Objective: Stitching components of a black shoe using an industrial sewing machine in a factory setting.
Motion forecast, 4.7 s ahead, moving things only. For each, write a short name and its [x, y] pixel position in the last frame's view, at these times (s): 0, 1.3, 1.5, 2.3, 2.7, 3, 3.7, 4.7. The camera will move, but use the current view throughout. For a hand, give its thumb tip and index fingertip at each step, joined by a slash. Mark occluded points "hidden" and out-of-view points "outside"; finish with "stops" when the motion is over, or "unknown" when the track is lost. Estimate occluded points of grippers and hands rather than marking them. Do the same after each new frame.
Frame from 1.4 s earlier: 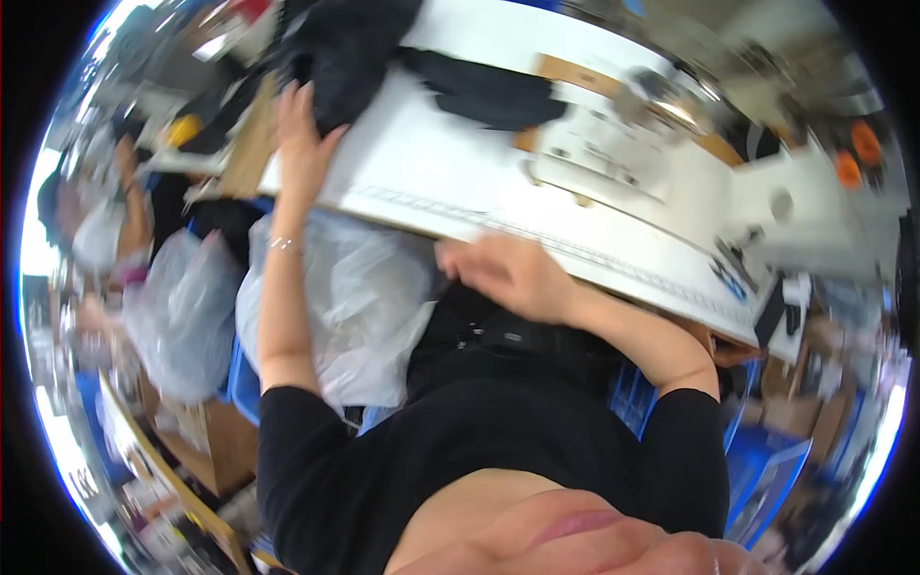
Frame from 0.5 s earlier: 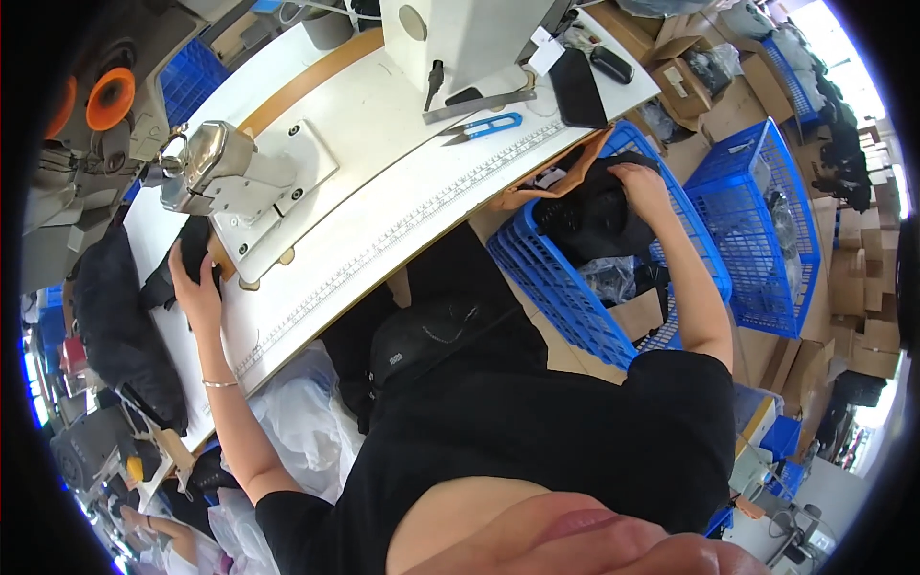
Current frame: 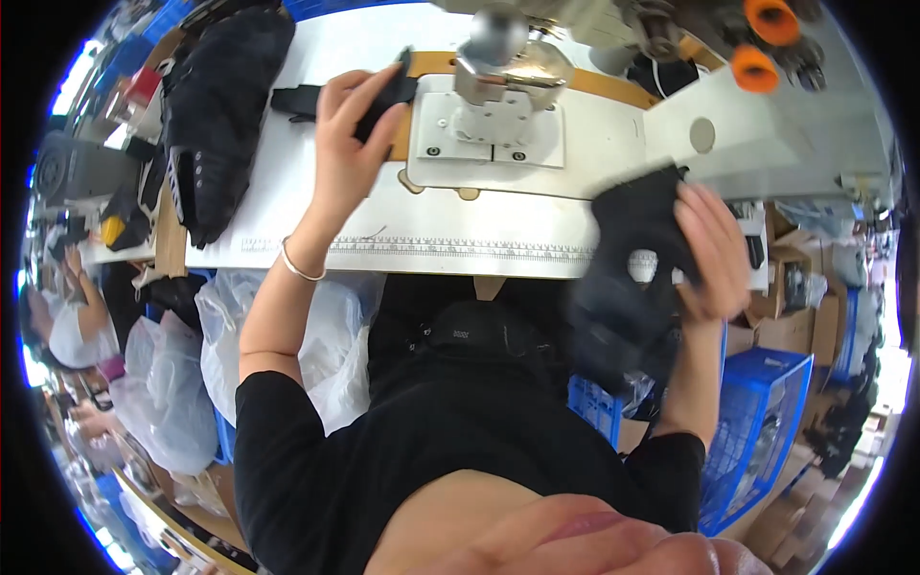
black mesh shoe upper: [630, 273] [579, 93] [570, 86] [568, 87] [571, 85] [564, 85] [564, 81] [554, 92]
black leather shoe overlay piece: [382, 98] [502, 97] [502, 103] [509, 107] [512, 106] [513, 104] [513, 103] [490, 56]
left hand: [399, 112]/[394, 71] [455, 118]/[495, 85] [453, 102]/[493, 75] [457, 101]/[499, 77] [460, 106]/[500, 77] [475, 95]/[500, 70] [488, 95]/[494, 78] [505, 87]/[507, 81]
right hand: [679, 236]/[675, 203] [549, 137]/[531, 109] [549, 128]/[531, 100] [550, 124]/[534, 96] [554, 127]/[539, 99] [546, 125]/[531, 100] [543, 127]/[528, 105] [570, 101]/[548, 73]

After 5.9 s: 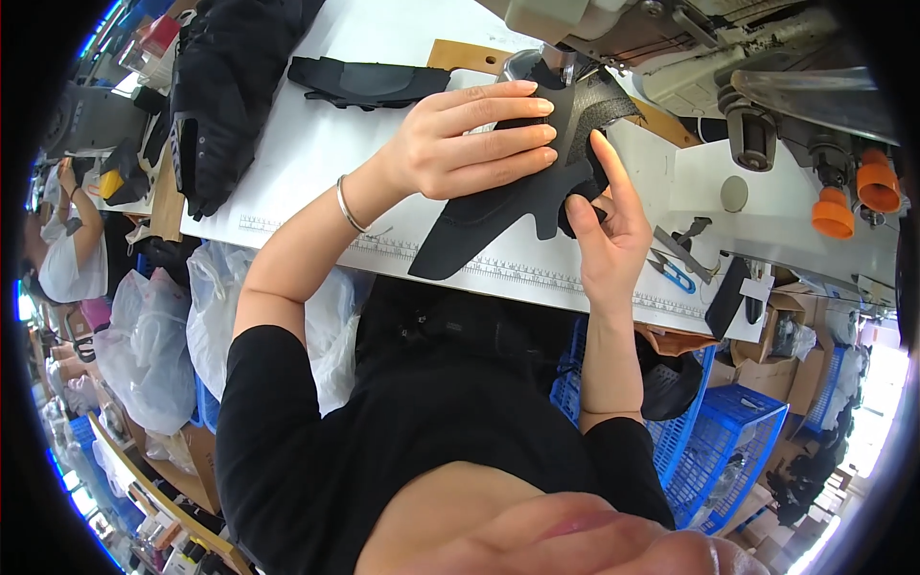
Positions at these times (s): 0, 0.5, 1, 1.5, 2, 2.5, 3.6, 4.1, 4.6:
black mesh shoe upper: [597, 137] [595, 123] [595, 119] [597, 119] [598, 127] [597, 111] [596, 107] [599, 100] [601, 99]
black leather shoe overlay piece: [517, 187] [519, 185] [526, 175] [528, 151] [541, 145] [534, 82] [511, 87] [510, 108] [501, 90]
left hand: [519, 158]/[543, 149] [521, 150]/[535, 144] [529, 140]/[545, 129] [528, 119]/[557, 102] [507, 159]/[560, 134] [540, 156]/[569, 121] [564, 155]/[577, 122] [571, 133]/[571, 123] [560, 130]/[556, 114]
right hand: [563, 201]/[588, 138] [554, 196]/[590, 139] [574, 177]/[605, 127] [587, 146]/[614, 96] [586, 146]/[613, 94] [576, 153]/[604, 105] [605, 139]/[606, 100] [624, 126]/[608, 99] [618, 130]/[602, 102]

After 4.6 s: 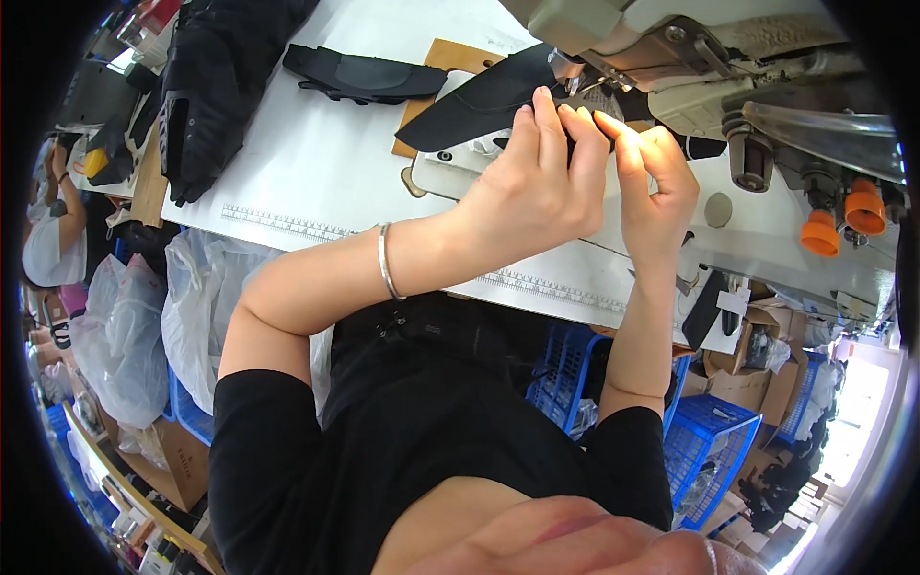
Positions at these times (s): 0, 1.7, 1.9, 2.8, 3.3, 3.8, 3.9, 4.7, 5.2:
black mesh shoe upper: [601, 112] [601, 130] [596, 127] [578, 156] [561, 179] [540, 210] [538, 205] [561, 176] [559, 177]
black leather shoe overlay piece: [503, 95] [529, 70] [527, 69] [549, 65] [558, 87] [561, 88] [559, 88] [520, 56] [511, 55]
left hand: [558, 139]/[555, 123] [538, 143]/[554, 117] [533, 139]/[551, 116] [509, 106]/[538, 95] [503, 97]/[539, 83] [513, 91]/[540, 80] [513, 92]/[538, 80] [518, 126]/[550, 106] [517, 123]/[553, 107]
right hand: [614, 143]/[601, 115] [622, 166]/[589, 114] [623, 173]/[586, 121] [593, 202]/[585, 130] [597, 187]/[588, 119] [605, 174]/[587, 113] [611, 166]/[592, 109] [627, 134]/[607, 103] [724, 507]/[754, 508]

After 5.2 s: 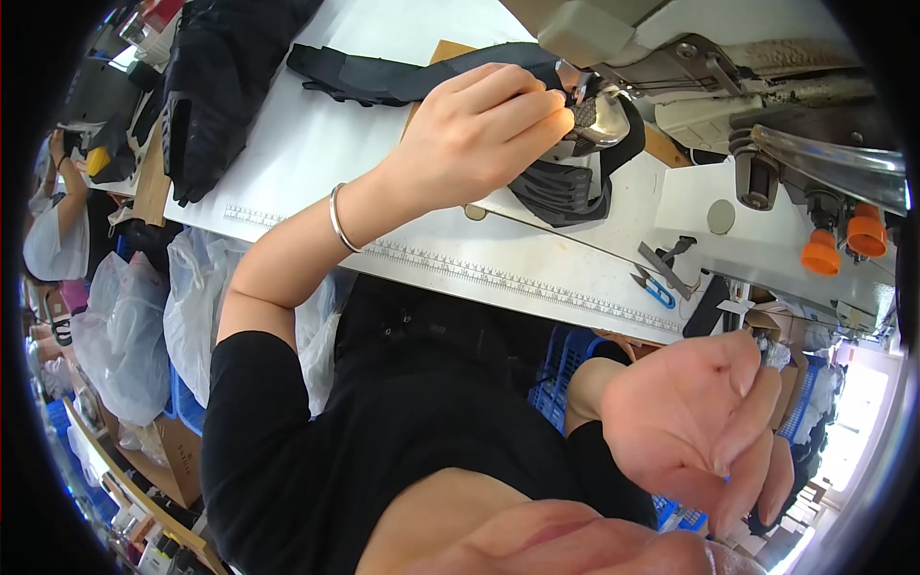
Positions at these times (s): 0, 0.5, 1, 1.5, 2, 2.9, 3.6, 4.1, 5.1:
black mesh shoe upper: [563, 184] [565, 188] [551, 174] [591, 135] [592, 141] [596, 137] [595, 144] [590, 154] [592, 121]
black leather shoe overlay piece: [517, 60] [520, 60] [508, 79] [541, 183] [538, 185] [537, 185] [544, 163] [538, 174] [528, 81]
left hand: [523, 129]/[559, 114] [530, 124]/[562, 110] [469, 79]/[516, 61] [534, 155]/[562, 138] [535, 156]/[564, 138] [538, 152]/[569, 144] [546, 163]/[570, 152] [540, 150]/[567, 140] [545, 164]/[563, 135]
right hand: [718, 515]/[747, 517] [719, 542]/[749, 547] [608, 299]/[630, 252] [591, 168]/[604, 126] [592, 167]/[606, 122] [582, 163]/[603, 115] [585, 188]/[603, 126] [573, 188]/[594, 128] [558, 173]/[599, 119]

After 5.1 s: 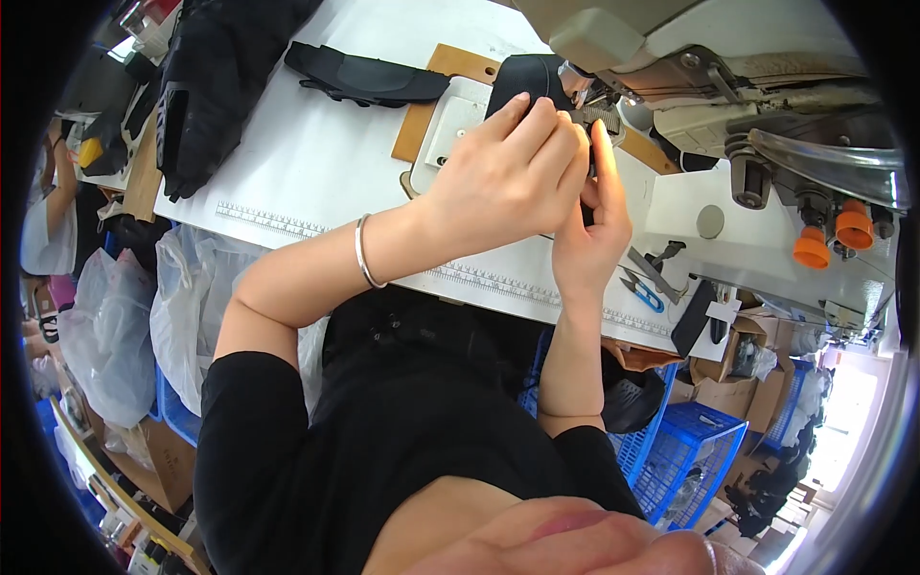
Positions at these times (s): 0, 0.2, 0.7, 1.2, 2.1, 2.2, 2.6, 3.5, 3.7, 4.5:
black mesh shoe upper: [589, 126] [591, 128] [596, 131] [590, 134] [590, 127] [597, 128] [589, 125] [591, 133] [590, 137] [572, 168]
black leather shoe overlay piece: [529, 86] [528, 85] [534, 71] [531, 74] [525, 84] [527, 85] [532, 80] [534, 78] [532, 77] [542, 67]
left hand: [543, 168]/[561, 140] [544, 161]/[562, 136] [545, 145]/[571, 124] [539, 146]/[571, 129] [546, 164]/[558, 142] [552, 165]/[561, 141] [542, 154]/[557, 134] [549, 154]/[563, 136] [549, 149]/[564, 135] [536, 138]/[560, 121]
right hand: [555, 177]/[595, 126] [554, 178]/[596, 125] [546, 174]/[605, 131] [542, 171]/[601, 128] [552, 177]/[597, 127] [570, 184]/[600, 137] [588, 160]/[595, 125] [594, 159]/[596, 125] [602, 157]/[600, 122] [586, 163]/[595, 131]

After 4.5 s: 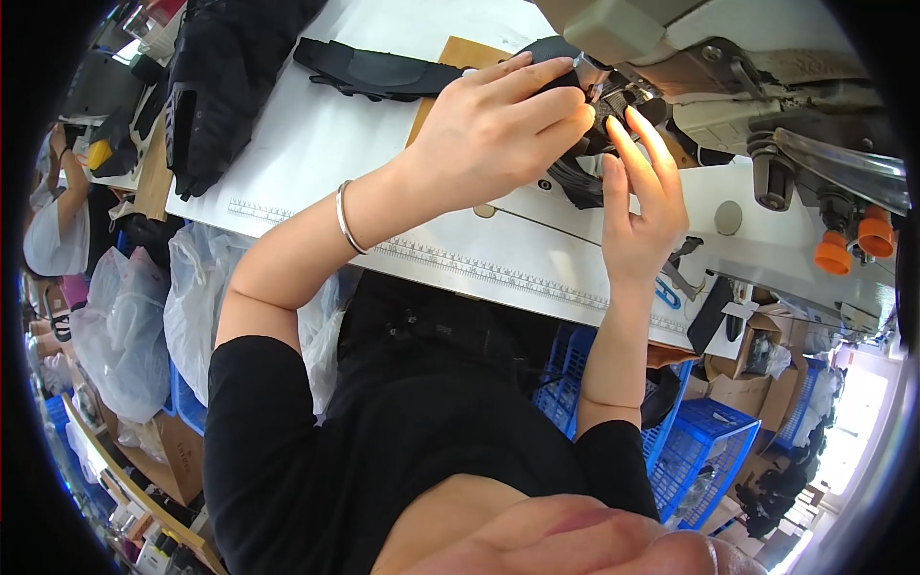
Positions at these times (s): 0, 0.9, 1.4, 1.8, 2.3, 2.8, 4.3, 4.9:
black mesh shoe upper: [586, 161] [566, 177] [566, 182] [536, 149] [594, 134] [593, 139] [586, 108] [585, 108]
black leather shoe overlay piece: [553, 57] [568, 71] [548, 64] [515, 79] [564, 151] [563, 152] [605, 151] [612, 149]
left hand: [549, 130]/[573, 113] [560, 108]/[570, 98] [554, 107]/[570, 102] [491, 74]/[536, 45] [525, 118]/[564, 106] [520, 112]/[561, 102] [567, 180]/[585, 139] [585, 178]/[594, 137]
right hand: [601, 156]/[609, 123] [607, 137]/[607, 112] [614, 126]/[609, 101] [553, 159]/[571, 121] [608, 146]/[604, 119] [603, 147]/[601, 119] [622, 144]/[617, 108] [624, 139]/[618, 110]

